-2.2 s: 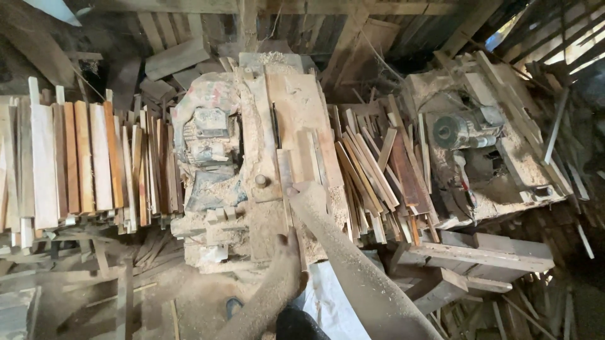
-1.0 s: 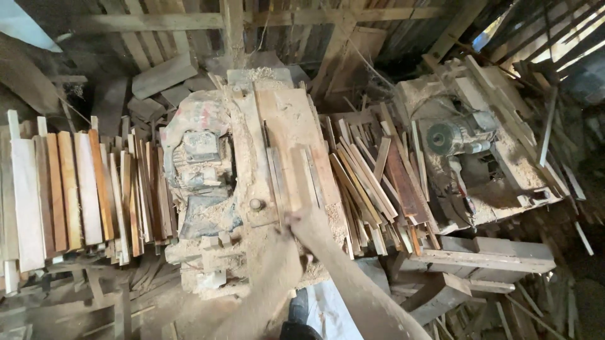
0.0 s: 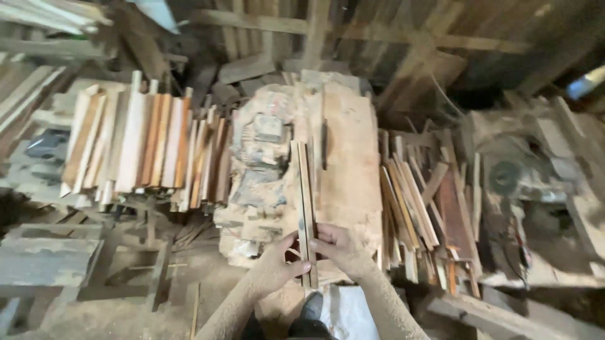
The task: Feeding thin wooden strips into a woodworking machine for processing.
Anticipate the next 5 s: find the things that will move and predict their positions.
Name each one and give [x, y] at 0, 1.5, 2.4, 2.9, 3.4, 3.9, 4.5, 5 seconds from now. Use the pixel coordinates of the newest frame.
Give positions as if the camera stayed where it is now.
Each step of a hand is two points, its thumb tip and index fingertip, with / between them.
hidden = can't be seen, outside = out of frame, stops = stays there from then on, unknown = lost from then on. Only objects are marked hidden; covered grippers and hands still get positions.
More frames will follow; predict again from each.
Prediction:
thin strip with a white face: hidden hidden hidden hidden [394, 199] [419, 186] [402, 192] [349, 216]
left hand: [312, 261]/[311, 231] [213, 191]/[218, 166] [386, 222]/[382, 202] [384, 223]/[381, 202] [386, 223]/[384, 203] [411, 226]/[400, 224] [369, 247]/[358, 227] [343, 265]/[339, 269]
right hand: [305, 242]/[298, 230] [203, 170]/[215, 158] [366, 222]/[371, 223] [383, 219]/[383, 217] [395, 220]/[394, 217] [414, 207]/[406, 203] [416, 186]/[402, 177] [348, 203]/[360, 218]

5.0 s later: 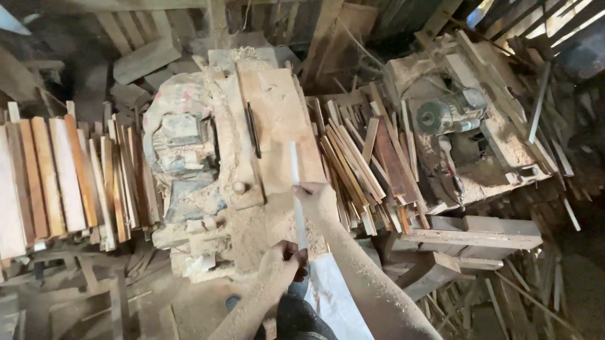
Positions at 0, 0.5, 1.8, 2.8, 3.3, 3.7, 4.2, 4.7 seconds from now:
thin strip with a white face: [298, 200] [267, 204] [253, 142] [272, 204] [263, 193] [258, 169] [254, 149] [287, 199]
left hand: [303, 251]/[301, 256] [285, 272]/[267, 237] [269, 206]/[267, 194] [289, 253]/[283, 247] [282, 272]/[275, 231] [272, 236]/[267, 197] [266, 205]/[269, 205] [299, 258]/[290, 254]
right hand: [293, 186]/[309, 198] [266, 195]/[279, 208] [258, 175]/[261, 175] [270, 201]/[284, 213] [272, 192]/[275, 201] [264, 197]/[264, 209] [261, 174]/[264, 175] [293, 231]/[293, 230]

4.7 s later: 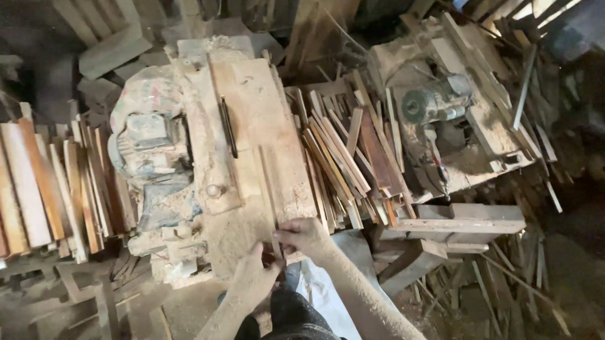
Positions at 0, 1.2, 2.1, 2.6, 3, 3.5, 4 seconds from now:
thin strip with a white face: [269, 200] [306, 176] [302, 183] [308, 182] stops
wooden strip with dark bark: hidden hidden [306, 173] [318, 172] [319, 170] hidden hidden
left hand: [284, 261]/[275, 257] [316, 222]/[308, 215] [309, 224]/[300, 218] [317, 224]/[308, 219] [315, 226]/[307, 220] [320, 224]/[309, 216] [321, 223]/[311, 215]
right hand: [276, 234]/[277, 231] [320, 215]/[319, 215] [306, 230]/[314, 236] [336, 216]/[331, 224] [342, 220]/[332, 223] [317, 210]/[321, 215] [331, 209]/[337, 212]

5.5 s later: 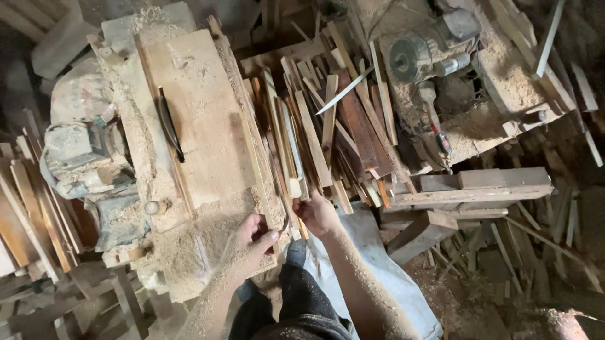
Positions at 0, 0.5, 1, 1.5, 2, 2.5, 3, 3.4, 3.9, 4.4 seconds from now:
thin strip with a white face: [259, 179] [259, 176] [280, 155] [236, 163] outside outside stops
wide tan wooden slat: [314, 139] [303, 166] [308, 154] [247, 145] outside outside [88, 269] [227, 246] [228, 227] [224, 211]
left hand: [277, 230]/[267, 217] [277, 231]/[264, 217] [291, 211]/[287, 205] [253, 236]/[259, 233] [28, 281]/[26, 273] outside [56, 293]/[76, 273] [224, 315]/[231, 306] [243, 333]/[222, 287] [230, 310]/[222, 269]
right hand: [307, 189]/[303, 193] [321, 213]/[320, 218] [321, 211]/[325, 217] [284, 241]/[286, 230] [57, 288]/[37, 261] outside [54, 269]/[68, 275] [224, 215]/[224, 221] [227, 186]/[228, 197] [226, 170]/[234, 185]

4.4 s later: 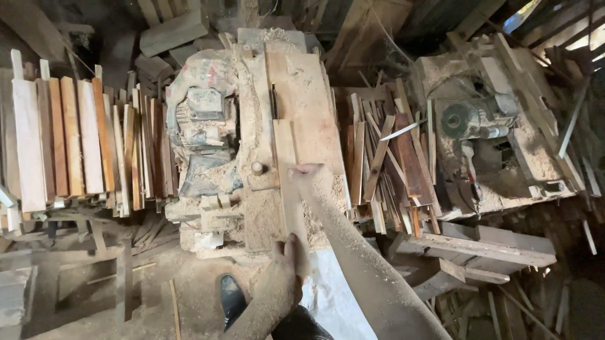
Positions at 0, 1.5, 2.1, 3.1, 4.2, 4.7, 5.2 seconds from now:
wide tan wooden slat: [290, 196] [290, 199] [314, 200] [287, 186] [282, 145] [327, 187] [315, 212]
narrow tan cut strip: hidden hidden hidden hidden hidden [340, 199] [322, 158]
left hand: [292, 276]/[293, 238] [295, 249]/[286, 246] [304, 258]/[305, 248] [292, 270]/[292, 226] [284, 206]/[287, 183] [326, 248]/[320, 245] [313, 250]/[323, 255]
right hand: [292, 166]/[299, 179] [301, 211]/[307, 219] [316, 175]/[322, 189] [288, 170]/[297, 170] [278, 161]/[285, 162] [338, 199]/[340, 190] [309, 212]/[310, 207]

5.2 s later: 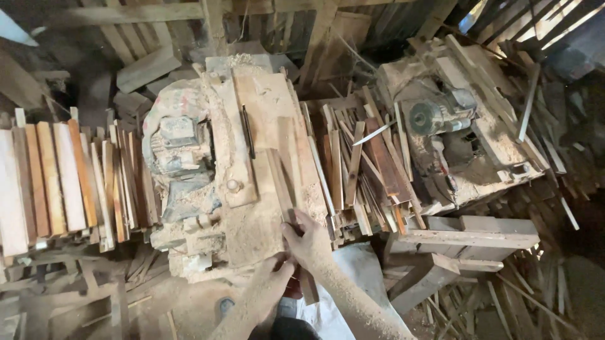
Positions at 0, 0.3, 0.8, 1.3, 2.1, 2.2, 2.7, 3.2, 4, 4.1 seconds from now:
wide tan wooden slat: [290, 222] [273, 227] [265, 211] [261, 186] [258, 164] [257, 161] [263, 204] [281, 206] [270, 226] [271, 223]
left hand: [292, 259]/[303, 264] [283, 281]/[277, 273] [279, 308]/[273, 249] [271, 272]/[267, 223] [273, 236]/[269, 212] [272, 232]/[266, 215] [277, 268]/[270, 269] [268, 246]/[261, 248] [281, 309]/[271, 258] [275, 306]/[275, 257]
right hand: [284, 223]/[285, 218] [264, 212]/[268, 217] [258, 198]/[264, 208] [255, 176]/[260, 180] [254, 179]/[260, 182] [254, 175]/[261, 177] [263, 227]/[274, 235] [278, 208]/[269, 203] [257, 202]/[255, 197] [249, 196]/[253, 194]

